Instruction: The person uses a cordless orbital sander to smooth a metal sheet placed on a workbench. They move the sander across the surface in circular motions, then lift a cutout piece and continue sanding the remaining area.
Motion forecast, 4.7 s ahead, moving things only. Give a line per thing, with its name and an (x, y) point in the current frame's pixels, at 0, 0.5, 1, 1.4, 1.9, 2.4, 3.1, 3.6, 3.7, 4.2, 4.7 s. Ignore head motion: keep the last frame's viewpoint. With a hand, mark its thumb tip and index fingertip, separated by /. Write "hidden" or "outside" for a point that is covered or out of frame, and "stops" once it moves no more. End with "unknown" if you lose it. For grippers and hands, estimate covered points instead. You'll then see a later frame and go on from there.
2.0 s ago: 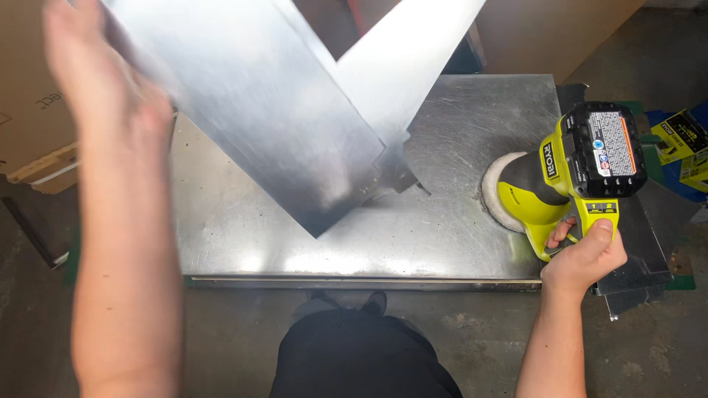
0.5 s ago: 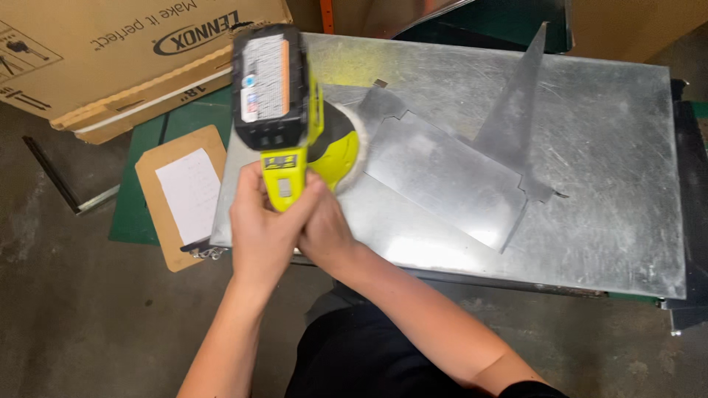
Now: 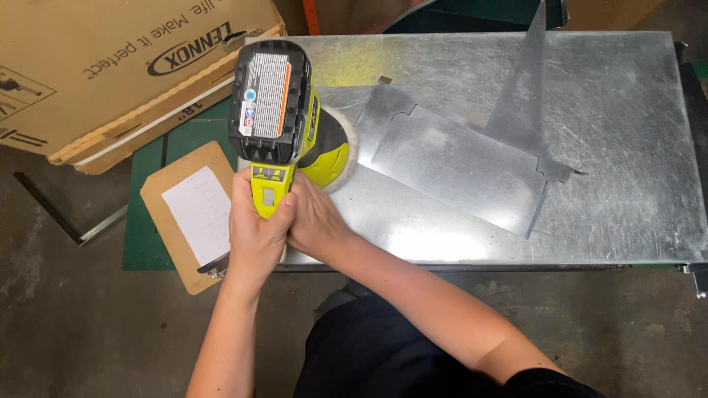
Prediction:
green and black Ryobi cordless sander: (288, 133) (294, 136) (296, 128) (331, 111) (346, 120) (350, 117) (343, 113) (354, 92) (358, 89) (376, 84) (393, 85)
left hand: (293, 194)/(269, 175) (298, 191)/(276, 173) (272, 181)/(288, 179) (302, 178)/(317, 170) (324, 180)/(339, 177) (329, 175)/(344, 172) (342, 163)/(337, 172) (356, 137)/(350, 148) (358, 135)/(352, 146) (375, 132)/(367, 143) (390, 134)/(381, 143)
right hand: (268, 210)/(270, 187) (371, 222)/(359, 190) (520, 213)/(532, 182) stops

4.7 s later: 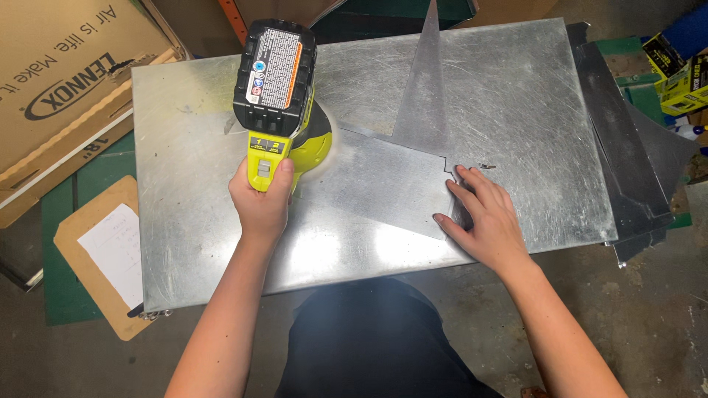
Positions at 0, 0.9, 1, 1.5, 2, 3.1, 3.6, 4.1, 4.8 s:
green and black Ryobi cordless sander: (281, 111) (304, 123) (306, 126) (325, 141) (351, 150) (383, 167) (400, 174) (422, 166) (440, 144)
left hand: (285, 161)/(282, 169) (306, 175)/(298, 184) (308, 180)/(300, 189) (328, 196)/(320, 201) (352, 207)/(341, 213) (387, 223)/(376, 231) (402, 230)/(391, 241) (425, 224)/(413, 230) (441, 198)/(428, 209)
right hand: (438, 219)/(446, 184) (443, 219)/(454, 183) (443, 220)/(454, 184) (443, 220)/(453, 185) (445, 220)/(454, 184) (482, 201)/(471, 198) (479, 203)/(468, 198) (481, 204)/(468, 201) (484, 204)/(466, 196)

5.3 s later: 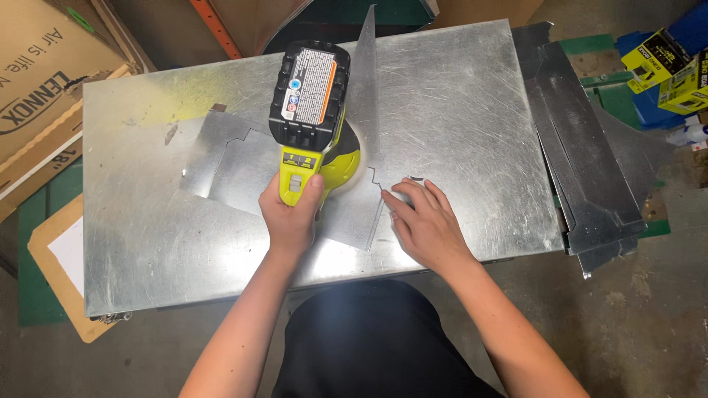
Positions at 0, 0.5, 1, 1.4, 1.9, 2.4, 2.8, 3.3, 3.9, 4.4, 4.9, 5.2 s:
green and black Ryobi cordless sander: (313, 126) (312, 118) (329, 117) (339, 91) (348, 52) (364, 41) (370, 42) (363, 69) (343, 100) (335, 117) (323, 117) (347, 131)
cut metal sheet with triangular point: (304, 180) (304, 181) (309, 200) (310, 207) (315, 209) (316, 209) (317, 207) (319, 204) stops
left hand: (320, 179)/(313, 191) (316, 169)/(310, 181) (326, 168)/(322, 174) (339, 137)/(334, 150) (346, 77)/(342, 97) (362, 51)/(361, 60) (371, 49)/(369, 58) (359, 91)/(351, 107) (342, 140)/(337, 157) (333, 166)/(327, 178) (324, 167)/(319, 177) (340, 182)/(333, 193)
right hand: (396, 216)/(383, 198) (348, 236)/(366, 195) (356, 257)/(370, 215) (359, 265)/(372, 222) (363, 268)/(376, 224) (367, 269)/(378, 227) (366, 266)/(378, 224) (366, 263)/(378, 220) (370, 266)/(381, 220) (378, 260)/(390, 219) (433, 214)/(432, 211) (434, 212)/(432, 210)

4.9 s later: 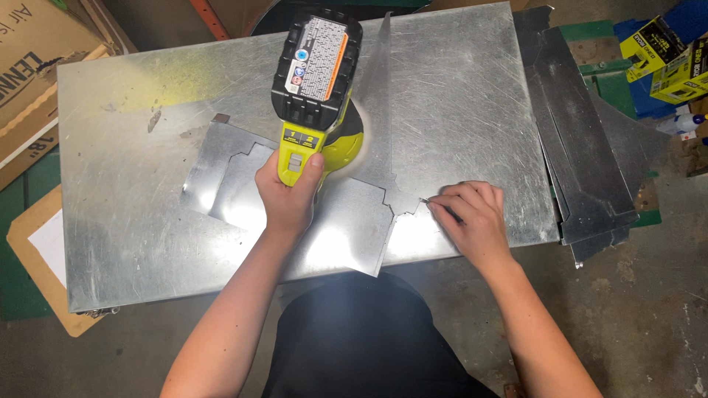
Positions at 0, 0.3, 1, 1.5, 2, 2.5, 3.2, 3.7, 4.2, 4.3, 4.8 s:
green and black Ryobi cordless sander: (317, 104) (342, 119) (382, 171) (399, 173) (361, 181) (344, 190) (340, 194) (334, 205) (283, 213) (271, 213) (202, 193)
left hand: (318, 157)/(313, 167) (336, 173)/(328, 185) (373, 223)/(362, 229) (390, 223)/(377, 227) (340, 239)/(336, 240) (323, 247)/(322, 245) (319, 253)/(320, 246) (312, 263)/(313, 259) (265, 274)/(267, 269) (249, 272)/(252, 268) (187, 254)/(190, 253)
right hand: (430, 205)/(429, 202) (431, 204)/(430, 201) (432, 203)/(431, 201) (433, 203)/(432, 202) (432, 203)/(431, 201) (431, 191)/(431, 191) (392, 202)/(396, 179) (379, 207)/(384, 177) (368, 207)/(391, 174) stops

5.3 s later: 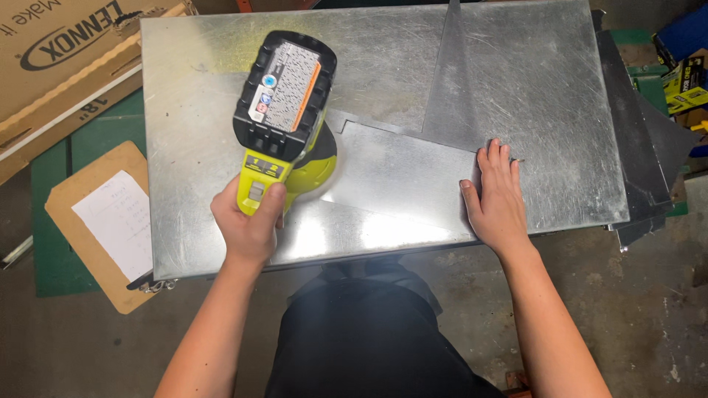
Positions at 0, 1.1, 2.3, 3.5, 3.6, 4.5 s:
green and black Ryobi cordless sander: (285, 127) (380, 98) (398, 151) (425, 146) (424, 146) (469, 166)
left hand: (284, 182)/(281, 202) (373, 150)/(361, 165) (394, 206)/(384, 206) (412, 201)/(405, 199) (411, 202)/(404, 199) (456, 219)/(447, 215)

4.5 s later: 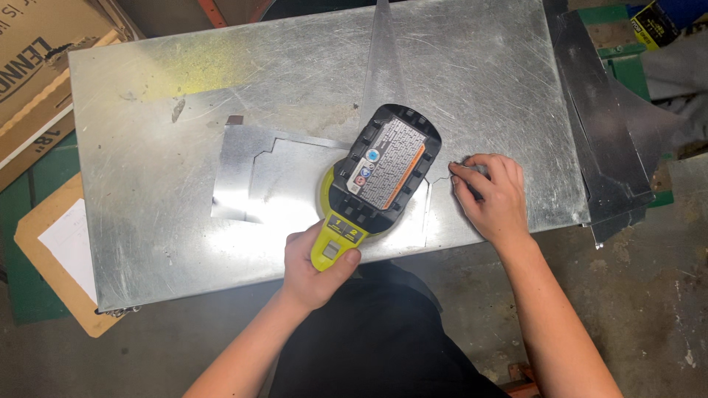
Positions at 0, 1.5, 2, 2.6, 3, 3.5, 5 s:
green and black Ryobi cordless sander: (373, 188) (415, 152) (369, 133) (370, 79) (386, 39) (406, 1) (373, 118)
left hand: (357, 246)/(355, 241) (408, 207)/(395, 210) (359, 187)/(351, 194) (363, 133)/(356, 147) (379, 85)/(370, 104) (401, 25)/(392, 52) (372, 173)/(359, 188)

